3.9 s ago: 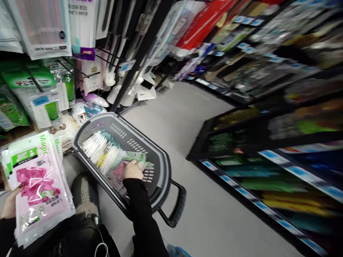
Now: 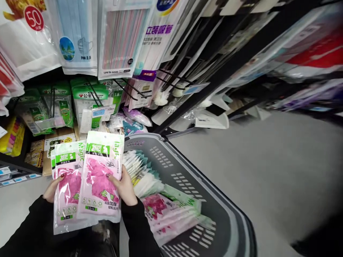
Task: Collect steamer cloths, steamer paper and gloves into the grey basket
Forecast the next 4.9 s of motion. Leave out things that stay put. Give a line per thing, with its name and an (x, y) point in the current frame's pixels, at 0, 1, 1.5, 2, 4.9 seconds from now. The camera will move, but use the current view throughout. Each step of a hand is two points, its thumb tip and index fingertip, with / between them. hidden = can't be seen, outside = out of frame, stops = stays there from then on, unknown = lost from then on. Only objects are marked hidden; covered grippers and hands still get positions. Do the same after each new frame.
stack of pink glove packs: (66, 187) hidden hidden (72, 184) (76, 185)
pink glove pack: (102, 176) (246, 230) (168, 203) (166, 206) hidden
right hand: (108, 173)/(112, 164) (189, 178)/(190, 175) (182, 200)/(193, 202) (168, 192)/(177, 198) unknown

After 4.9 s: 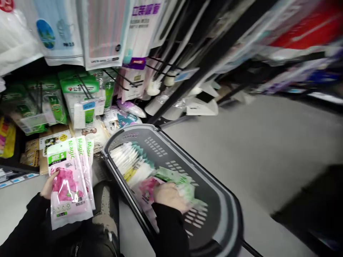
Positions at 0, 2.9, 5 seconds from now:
left hand: (61, 172)/(62, 170) (66, 176)/(67, 172) unknown

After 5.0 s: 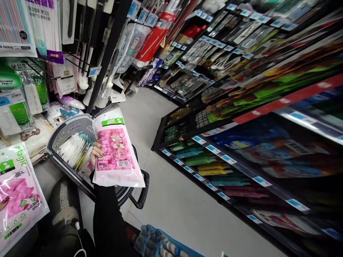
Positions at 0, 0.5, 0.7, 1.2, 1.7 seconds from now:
stack of pink glove packs: hidden hidden hidden (30, 188) (57, 161)
pink glove pack: hidden (99, 158) (97, 161) (85, 161) (85, 161)

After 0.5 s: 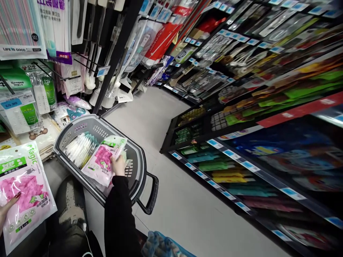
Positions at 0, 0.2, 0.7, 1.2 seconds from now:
stack of pink glove packs: hidden hidden (39, 189) (66, 162)
pink glove pack: (106, 160) (104, 162) (93, 164) (93, 164)
right hand: (111, 156)/(114, 154) (107, 160)/(113, 159) (59, 186)/(57, 173) (60, 187)/(59, 177)

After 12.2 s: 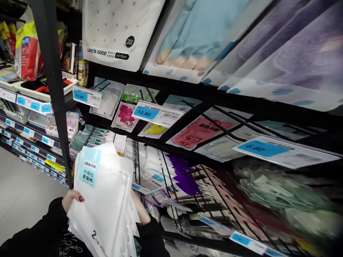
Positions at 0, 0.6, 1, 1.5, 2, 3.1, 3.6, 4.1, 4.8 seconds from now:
stack of white steamer cloth packs: (102, 200) (97, 199) (90, 206) (93, 204) hidden hidden (97, 206) (102, 213) (100, 213)
white steamer cloth pack: hidden (103, 195) (139, 190) (223, 241) (209, 214) (159, 188) (132, 191) hidden hidden
right hand: (118, 181)/(115, 174) (116, 192)/(122, 194) (153, 196)/(155, 195) (176, 206)/(162, 201) (177, 193)/(175, 186) (183, 199)/(179, 193) (134, 196)/(130, 190) unknown

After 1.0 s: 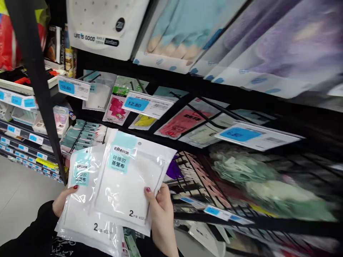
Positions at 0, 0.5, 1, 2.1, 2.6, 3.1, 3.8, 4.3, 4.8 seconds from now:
stack of white steamer cloth packs: (86, 200) (89, 198) hidden hidden (93, 200) (98, 205) (96, 206) (88, 207) (89, 198)
white steamer cloth pack: (133, 181) (207, 220) (196, 198) (151, 177) (126, 183) hidden hidden hidden hidden
white steamer cloth pack: hidden hidden hidden hidden hidden hidden (105, 206) (132, 198) (189, 233)
left hand: (81, 187)/(87, 186) (77, 185)/(78, 183) unknown
right hand: (146, 186)/(148, 185) (167, 193)/(154, 190) (168, 181)/(166, 175) (173, 186)/(169, 181) (128, 187)/(124, 181) unknown

